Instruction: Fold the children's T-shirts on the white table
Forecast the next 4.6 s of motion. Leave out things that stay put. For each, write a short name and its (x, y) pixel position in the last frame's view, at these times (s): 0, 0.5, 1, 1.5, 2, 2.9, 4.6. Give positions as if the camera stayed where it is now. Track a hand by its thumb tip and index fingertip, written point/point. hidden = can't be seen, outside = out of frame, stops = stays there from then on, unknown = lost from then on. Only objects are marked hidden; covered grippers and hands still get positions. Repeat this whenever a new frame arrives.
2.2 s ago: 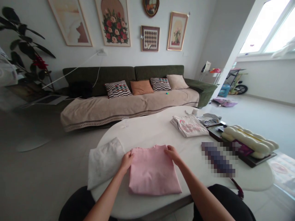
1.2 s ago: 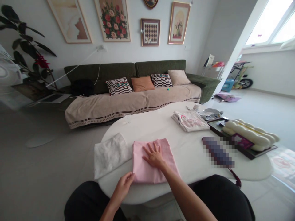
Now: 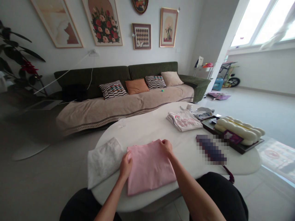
pink T-shirt: (149, 166) (148, 165) (148, 167) (149, 163) (150, 163) (148, 165) (160, 187)
left hand: (130, 158)/(131, 151) (131, 158)/(130, 148) (146, 155)/(144, 147) (161, 155)/(159, 146) unknown
right hand: (159, 141)/(160, 142) (161, 142)/(160, 139) (153, 152)/(155, 142) (174, 170)/(173, 169) (178, 172)/(179, 169) (155, 161)/(158, 151) unknown

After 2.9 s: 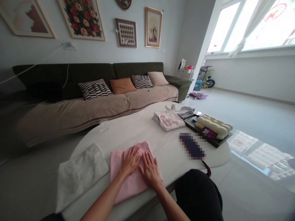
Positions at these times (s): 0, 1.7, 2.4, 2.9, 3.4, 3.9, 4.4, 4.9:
pink T-shirt: (132, 171) (144, 194) (142, 173) (146, 175) (151, 176) (170, 131) (170, 120) (170, 120)
light grey T-shirt: (81, 174) (81, 174) (81, 174) (81, 174) (81, 174) (81, 174) (81, 174) (88, 179)
left hand: (138, 157)/(138, 148) (123, 206)/(124, 204) (96, 181)/(102, 175) (126, 177)/(124, 173) (134, 175)/(132, 169) (161, 129)/(159, 123) (141, 149)/(138, 141) (104, 189)/(103, 179)

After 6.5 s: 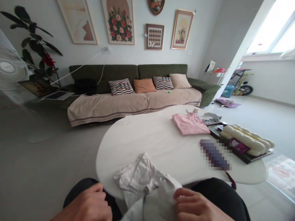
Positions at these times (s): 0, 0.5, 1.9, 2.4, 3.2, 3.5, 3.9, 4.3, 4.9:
light grey T-shirt: (132, 174) (133, 179) (153, 158) (153, 162) (155, 151) (156, 152) (156, 158) (159, 158) (151, 158)

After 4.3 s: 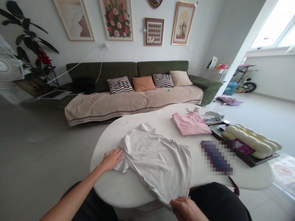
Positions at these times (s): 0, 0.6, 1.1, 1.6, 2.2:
light grey T-shirt: (157, 161) (149, 160) (150, 155) (151, 155) (152, 149)
left hand: (123, 157)/(123, 151) (141, 144)/(140, 137) (145, 139)/(145, 133) (146, 138)/(144, 131) (148, 154)/(148, 146)
right hand: (172, 209)/(170, 215) (160, 150)/(161, 142) (164, 138)/(161, 132) (156, 136)/(159, 129) (148, 169)/(150, 155)

